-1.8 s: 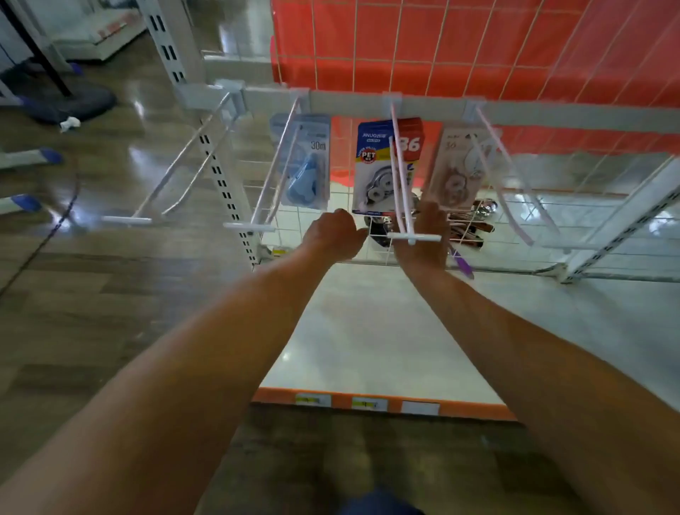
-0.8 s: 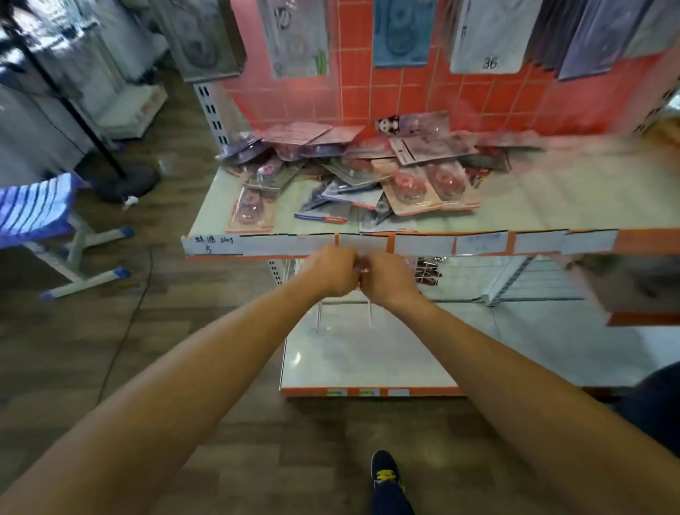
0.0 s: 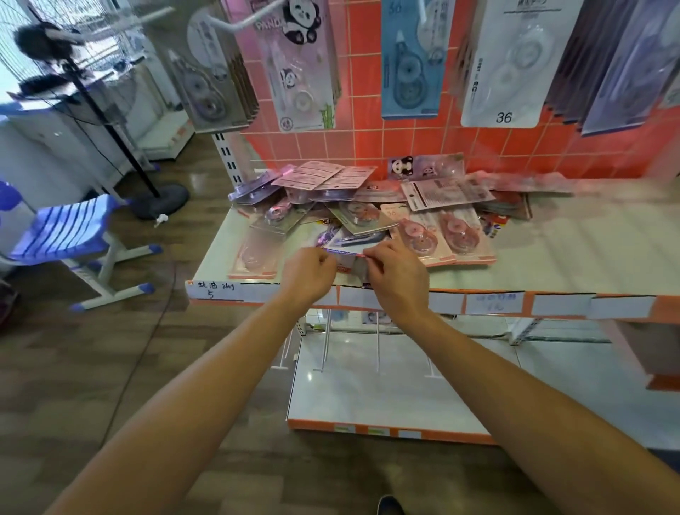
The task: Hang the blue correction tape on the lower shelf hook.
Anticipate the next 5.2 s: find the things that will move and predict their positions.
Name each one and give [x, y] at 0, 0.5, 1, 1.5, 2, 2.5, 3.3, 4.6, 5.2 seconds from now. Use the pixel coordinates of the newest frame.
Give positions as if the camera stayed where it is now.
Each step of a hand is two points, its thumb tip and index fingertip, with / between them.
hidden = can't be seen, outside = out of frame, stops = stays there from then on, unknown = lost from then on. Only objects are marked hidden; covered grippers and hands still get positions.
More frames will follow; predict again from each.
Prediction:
blue correction tape pack: [351, 253] [331, 282] [353, 342] [371, 383] [372, 395] [375, 385] [378, 369] [377, 312] [377, 312]
left hand: [331, 260]/[334, 275] [321, 300]/[316, 298] [332, 401]/[337, 370] [364, 415]/[359, 397] [368, 417]/[364, 402] [373, 404]/[372, 391] [374, 386]/[373, 375] [369, 388]/[354, 365] [384, 352]/[383, 338]
right hand: [367, 255]/[364, 255] [370, 317]/[349, 311] [385, 315]/[405, 287] [405, 345]/[407, 347] [394, 366]/[394, 369] [388, 373]/[386, 376] [388, 355]/[388, 352] [375, 378]/[388, 373] [392, 346]/[390, 354]

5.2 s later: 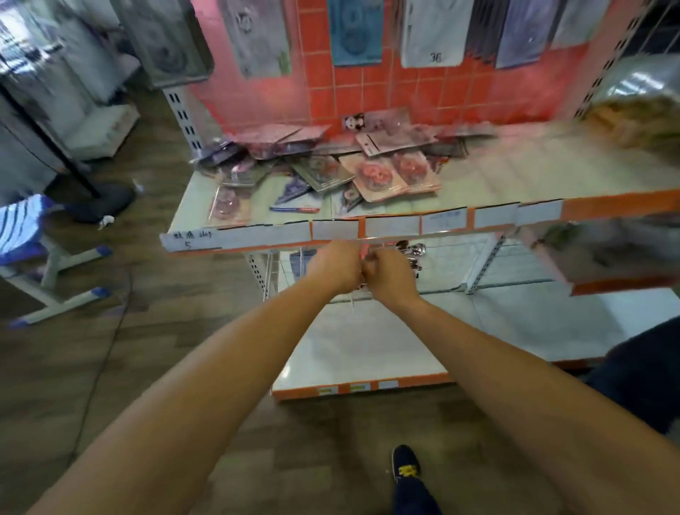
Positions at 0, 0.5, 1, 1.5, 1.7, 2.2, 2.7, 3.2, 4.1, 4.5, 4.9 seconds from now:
pink correction tape pack: [374, 175] [376, 173] [376, 171] [400, 182] [411, 206] [417, 269] [422, 327] [401, 342] [395, 316] [388, 296] [383, 266]
left hand: [358, 271]/[356, 262] [368, 185]/[355, 189] [365, 176]/[363, 194] [395, 202]/[398, 196] [398, 236]/[400, 225] [394, 305]/[398, 298] [410, 356]/[406, 350] [395, 358]/[395, 353] [390, 329]/[390, 322] [384, 311]/[383, 303] unknown
right hand: [365, 264]/[364, 272] [404, 172]/[408, 172] [409, 172]/[404, 168] [423, 178]/[418, 175] [430, 174]/[422, 178] [445, 224]/[449, 236] [439, 287]/[436, 295] [413, 316]/[411, 323] [406, 300]/[404, 305] [398, 284]/[400, 284] [394, 257]/[395, 256]

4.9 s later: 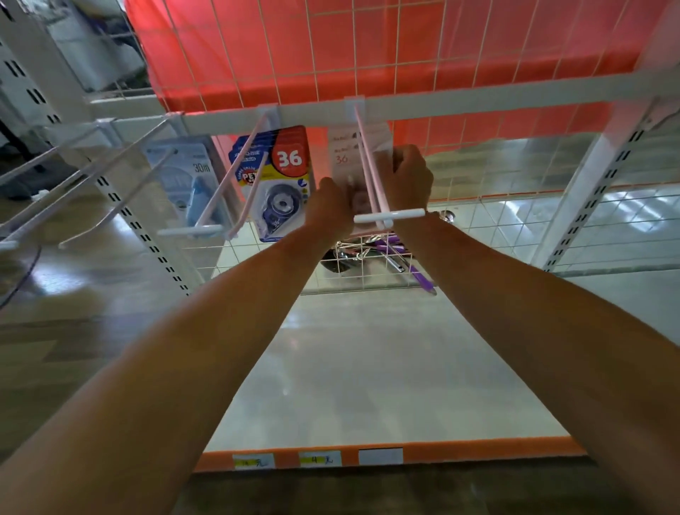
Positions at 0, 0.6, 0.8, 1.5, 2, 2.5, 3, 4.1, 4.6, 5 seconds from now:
pink correction tape pack: outside outside outside outside outside outside hidden hidden [379, 292] [369, 288]
right hand: [385, 150]/[388, 156] [373, 235]/[389, 220] [377, 255]/[397, 237] unknown

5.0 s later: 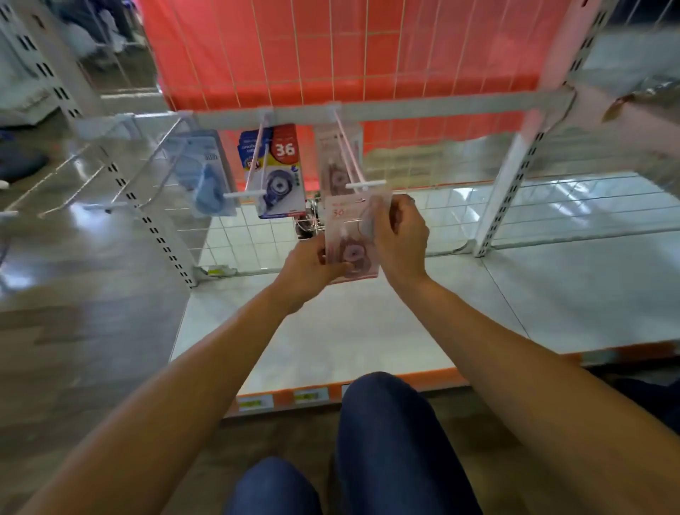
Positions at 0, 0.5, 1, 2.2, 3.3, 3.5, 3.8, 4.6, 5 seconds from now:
pink correction tape pack: [354, 236] [355, 228] [346, 180] [339, 160] stops
left hand: [355, 268]/[352, 248] [360, 258]/[357, 237] [340, 179]/[323, 165] [333, 228]/[318, 217] outside outside outside outside unknown
right hand: [377, 197]/[378, 212] [374, 186]/[376, 197] [363, 157]/[364, 167] [339, 229]/[350, 229] outside outside outside outside unknown

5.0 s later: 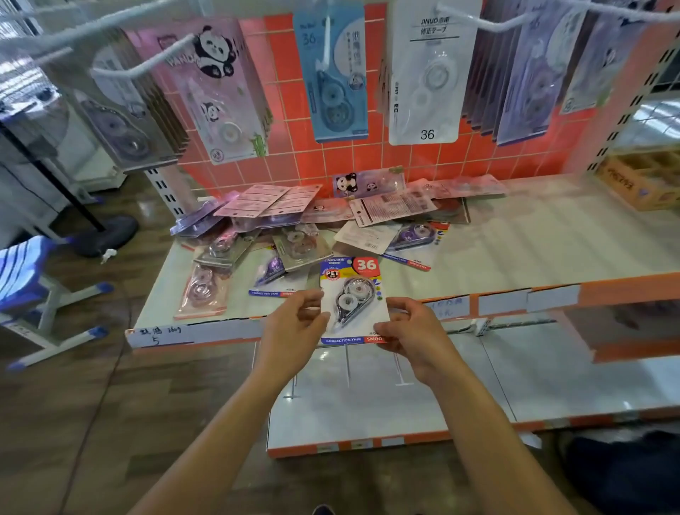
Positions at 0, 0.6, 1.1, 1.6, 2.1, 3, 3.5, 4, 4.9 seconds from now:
gray correction tape in blue-topped pack: [353, 301] [380, 359] [349, 425] [343, 474] [355, 428] [351, 386] [346, 336] [347, 324] [347, 324]
left hand: [325, 313]/[322, 292] [362, 394]/[361, 372] [322, 463]/[330, 445] [317, 497]/[323, 491] [337, 440]/[341, 439] [336, 398]/[342, 400] [336, 348]/[337, 354] [334, 342]/[328, 346] [353, 383]/[348, 381]
right hand: [373, 328]/[379, 305] [395, 379]/[393, 362] [373, 392]/[368, 389] [362, 446]/[359, 434] [361, 409]/[361, 403] [358, 373]/[356, 371] [355, 331]/[358, 327] [357, 329]/[367, 324] [356, 392]/[351, 383]

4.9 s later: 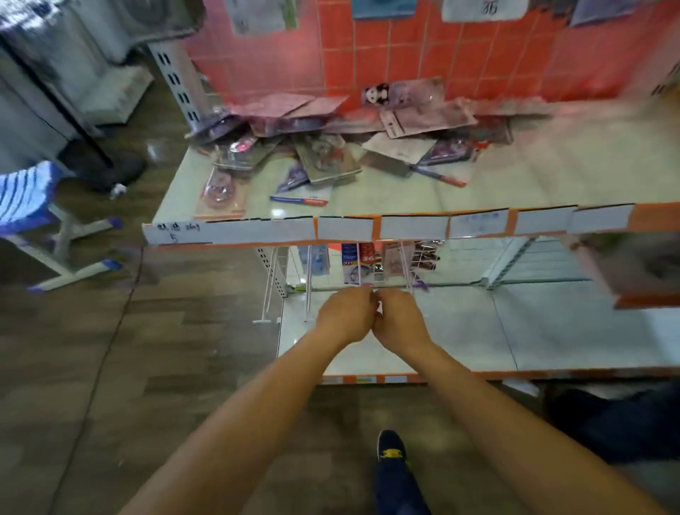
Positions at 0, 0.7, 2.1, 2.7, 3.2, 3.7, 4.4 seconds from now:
blue correction tape pack: [446, 158] [446, 158] [428, 163] [423, 169] [402, 231] [353, 334] [354, 336]
left hand: [372, 296]/[366, 296] [408, 184]/[405, 180] [403, 170]/[394, 175] [402, 175]/[381, 162] [382, 285]/[384, 256] [350, 370]/[343, 349] [348, 354]/[348, 345]
right hand: [375, 306]/[369, 299] [422, 193]/[421, 178] [451, 174]/[454, 156] [448, 178]/[465, 159] [436, 190]/[429, 190] [371, 294]/[368, 297] [364, 326]/[365, 331]

